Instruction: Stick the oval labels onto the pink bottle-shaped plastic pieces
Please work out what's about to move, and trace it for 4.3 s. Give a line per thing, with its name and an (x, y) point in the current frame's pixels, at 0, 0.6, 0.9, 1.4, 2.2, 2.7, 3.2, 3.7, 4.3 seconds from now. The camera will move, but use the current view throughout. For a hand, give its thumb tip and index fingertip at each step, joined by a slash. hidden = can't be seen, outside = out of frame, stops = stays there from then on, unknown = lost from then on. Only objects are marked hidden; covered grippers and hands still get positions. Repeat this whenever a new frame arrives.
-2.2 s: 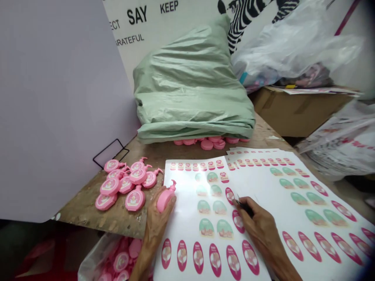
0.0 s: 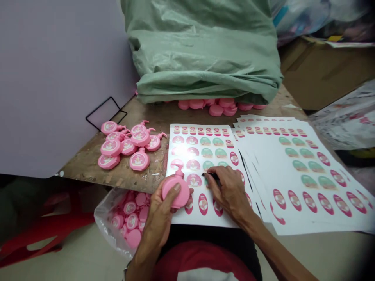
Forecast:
pink bottle-shaped plastic piece: (176, 191) (180, 192) (180, 192) (180, 192) (206, 190) (192, 183) stops
small black label-lifting tool: (212, 176) (210, 179) (207, 180) (207, 179) (217, 178) (227, 178) (220, 177) (218, 178) (215, 177)
left hand: (179, 183)/(177, 175) (184, 182)/(179, 174) (185, 185)/(180, 174) (184, 183)/(178, 173) (205, 183)/(207, 170) (194, 171)/(195, 168) (185, 166)/(196, 165) (182, 166)/(196, 164) (181, 165)/(195, 163)
right hand: (208, 176)/(207, 174) (204, 176)/(206, 179) (202, 177)/(205, 180) (200, 178)/(205, 178) (214, 167)/(211, 177) (214, 175)/(213, 178) (206, 176)/(201, 172) stops

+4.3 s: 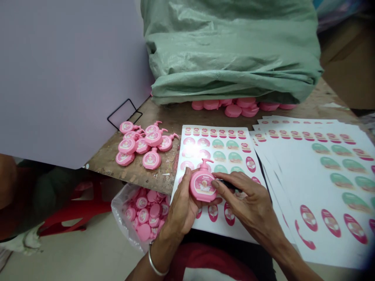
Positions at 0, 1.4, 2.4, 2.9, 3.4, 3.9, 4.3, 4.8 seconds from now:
pink bottle-shaped plastic piece: (203, 184) (150, 161) (136, 150) stops
pink bottle-shaped plastic piece: (233, 111) (233, 111) (239, 112) (174, 165) (180, 163) (183, 161) (182, 161) (185, 166)
small black label-lifting tool: (227, 184) (249, 157) (219, 166) (203, 171) (202, 179) (202, 182) (198, 190) (214, 164)
left hand: (190, 168)/(206, 166) (151, 155)/(149, 157) (172, 173)/(173, 163) (180, 159)/(182, 155) (187, 156)/(188, 154) (188, 154)/(188, 153) (188, 153)/(189, 153) (175, 150)/(184, 143)
right hand: (215, 182)/(212, 176) (231, 159)/(235, 152) (230, 119)/(240, 115) (194, 175)/(199, 153) (199, 177)/(200, 177) (198, 179)/(199, 183) (192, 187)/(195, 190) (202, 163)/(199, 158)

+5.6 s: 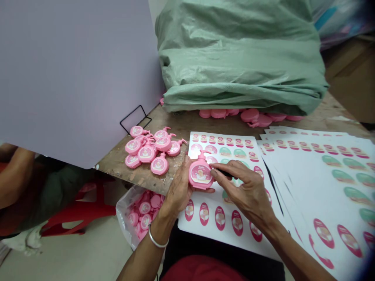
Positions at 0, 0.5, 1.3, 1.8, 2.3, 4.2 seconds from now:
pink bottle-shaped plastic piece: (201, 174) (200, 174) (202, 182) (140, 144) (151, 134) (151, 134)
pink bottle-shaped plastic piece: (250, 115) (250, 115) (250, 115) (250, 115) (238, 151) (202, 183)
small black label-lifting tool: (224, 173) (223, 173) (220, 157) (247, 155) (277, 152) (226, 175)
left hand: (190, 156)/(197, 147) (189, 156)/(205, 157) (220, 194)/(214, 173) (143, 136)/(141, 140) (191, 175)/(188, 158) (209, 177)/(205, 169)
right hand: (213, 171)/(209, 166) (213, 172)/(209, 166) (201, 172)/(217, 143) (257, 113)/(261, 120) (261, 139)/(261, 150) (220, 173)/(225, 177)

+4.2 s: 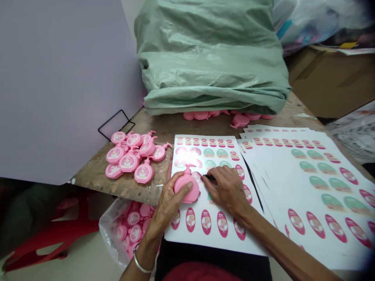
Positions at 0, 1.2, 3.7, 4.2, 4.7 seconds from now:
pink bottle-shaped plastic piece: (186, 188) (186, 184) (137, 163) stops
pink bottle-shaped plastic piece: hidden hidden hidden (161, 205) (165, 192)
small black label-lifting tool: (210, 178) (210, 183) hidden (199, 171) (199, 174)
left hand: (192, 182)/(189, 174) (174, 168)/(181, 160) (163, 189)/(167, 182) (169, 197)/(170, 188) (172, 183)/(170, 177)
right hand: (204, 176)/(209, 179) (197, 182)/(194, 177) unknown

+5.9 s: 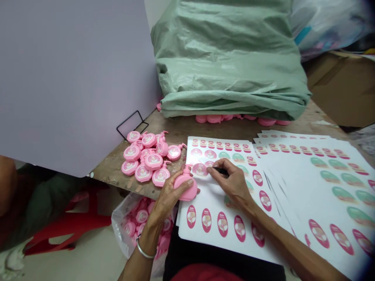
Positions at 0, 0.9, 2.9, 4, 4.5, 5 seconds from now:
pink bottle-shaped plastic piece: (185, 187) (192, 184) (134, 149) (139, 154) stops
pink bottle-shaped plastic piece: hidden hidden hidden (228, 141) (247, 225) (193, 196)
small black label-lifting tool: (220, 170) (217, 182) (248, 174) (253, 148) (275, 274) (284, 198)
left hand: (194, 180)/(192, 173) (179, 165)/(196, 166) (149, 145)/(141, 139) (224, 200)/(223, 186) (266, 234)/(251, 204) (200, 185)/(195, 178)
right hand: (209, 168)/(215, 171) (205, 181)/(200, 176) (240, 172)/(243, 173) (237, 141)/(241, 153) (255, 238)/(260, 227) (275, 189)/(272, 194)

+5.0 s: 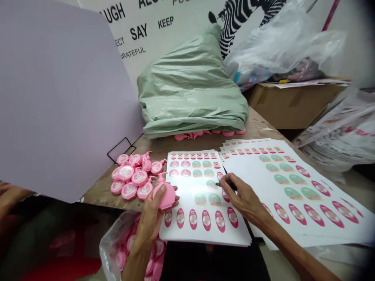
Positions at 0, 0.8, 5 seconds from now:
pink bottle-shaped plastic piece: (164, 195) (181, 189) (150, 176)
small black label-lifting tool: (227, 185) (195, 170) hidden
left hand: (167, 184)/(168, 182) (177, 168)/(180, 169) unknown
right hand: (220, 179)/(221, 185) (194, 168)/(195, 171) (224, 133)/(229, 132)

